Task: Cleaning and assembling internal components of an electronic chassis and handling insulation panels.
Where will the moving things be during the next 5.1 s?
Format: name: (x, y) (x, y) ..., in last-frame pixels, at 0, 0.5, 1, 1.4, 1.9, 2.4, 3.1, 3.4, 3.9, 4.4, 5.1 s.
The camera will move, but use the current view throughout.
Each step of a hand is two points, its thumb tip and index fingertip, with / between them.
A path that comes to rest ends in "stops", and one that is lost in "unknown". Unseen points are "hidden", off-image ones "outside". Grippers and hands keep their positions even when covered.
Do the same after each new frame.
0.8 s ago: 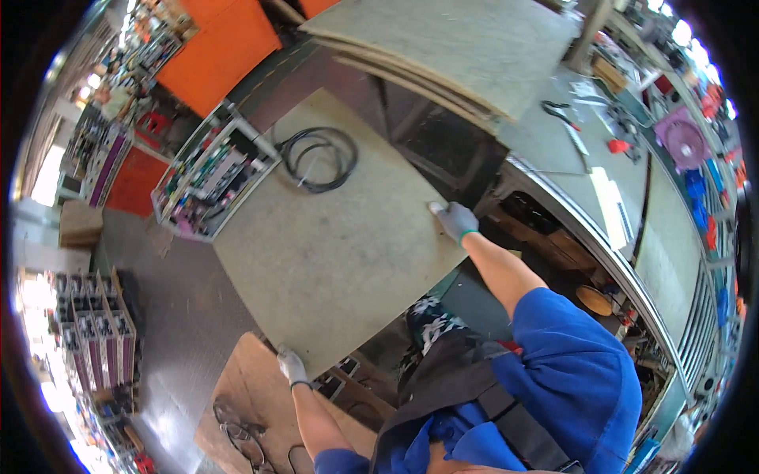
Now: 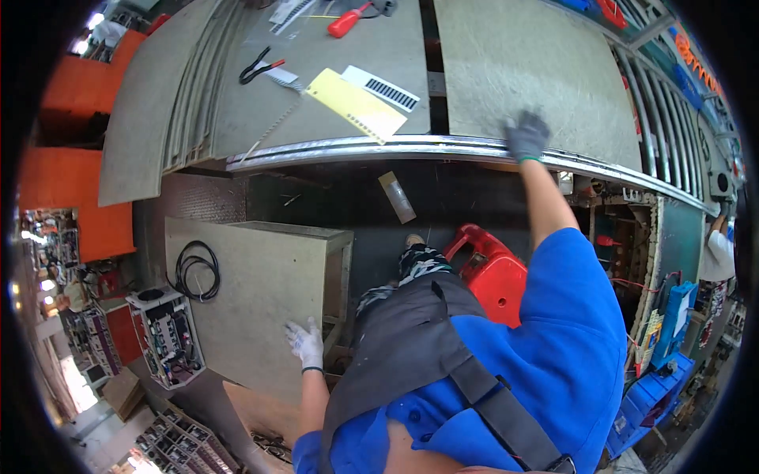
yellow strip of silver labels: (396, 197) (396, 197) (396, 197) (396, 197) (397, 194) (404, 230) (326, 109) (338, 111) stops
left hand: (311, 318)/(286, 324) (337, 287)/(310, 280) (404, 237)/(390, 244) (414, 215)/(391, 219) (412, 217)/(396, 217) (422, 258)/(414, 257) (366, 132)/(317, 135) (296, 256)/(265, 267) (307, 307)/(281, 315) (297, 338)/(273, 341) (272, 311)/(260, 326)
right hand: (503, 120)/(527, 107) (525, 130)/(545, 115) (588, 121)/(569, 109) (578, 123)/(561, 112) (569, 114)/(563, 104) (587, 123)/(570, 108) (517, 137)/(536, 120) (521, 140)/(538, 122) (349, 233)/(342, 226) (309, 216)/(310, 210) (307, 218)/(311, 206)

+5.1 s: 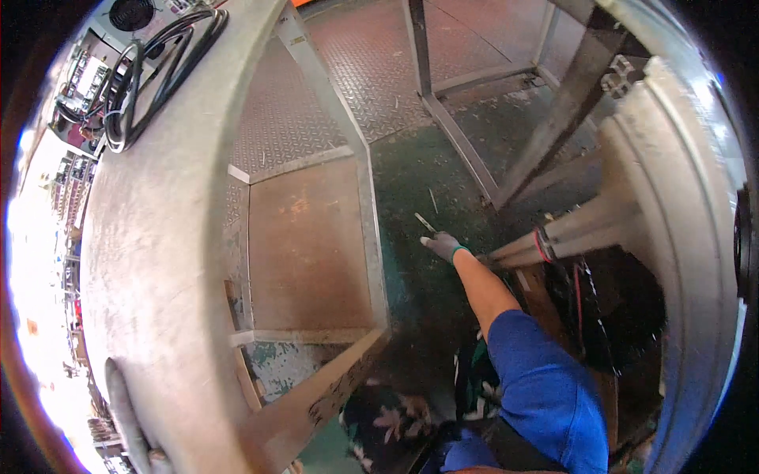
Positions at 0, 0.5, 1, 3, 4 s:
small thin strip: (426, 224) (420, 360) hidden hidden hidden
left hand: (166, 371)/(129, 315) (216, 443)/(158, 376) (254, 435)/(198, 372) unknown
right hand: (420, 241)/(438, 237) (435, 375)/(409, 383) unknown

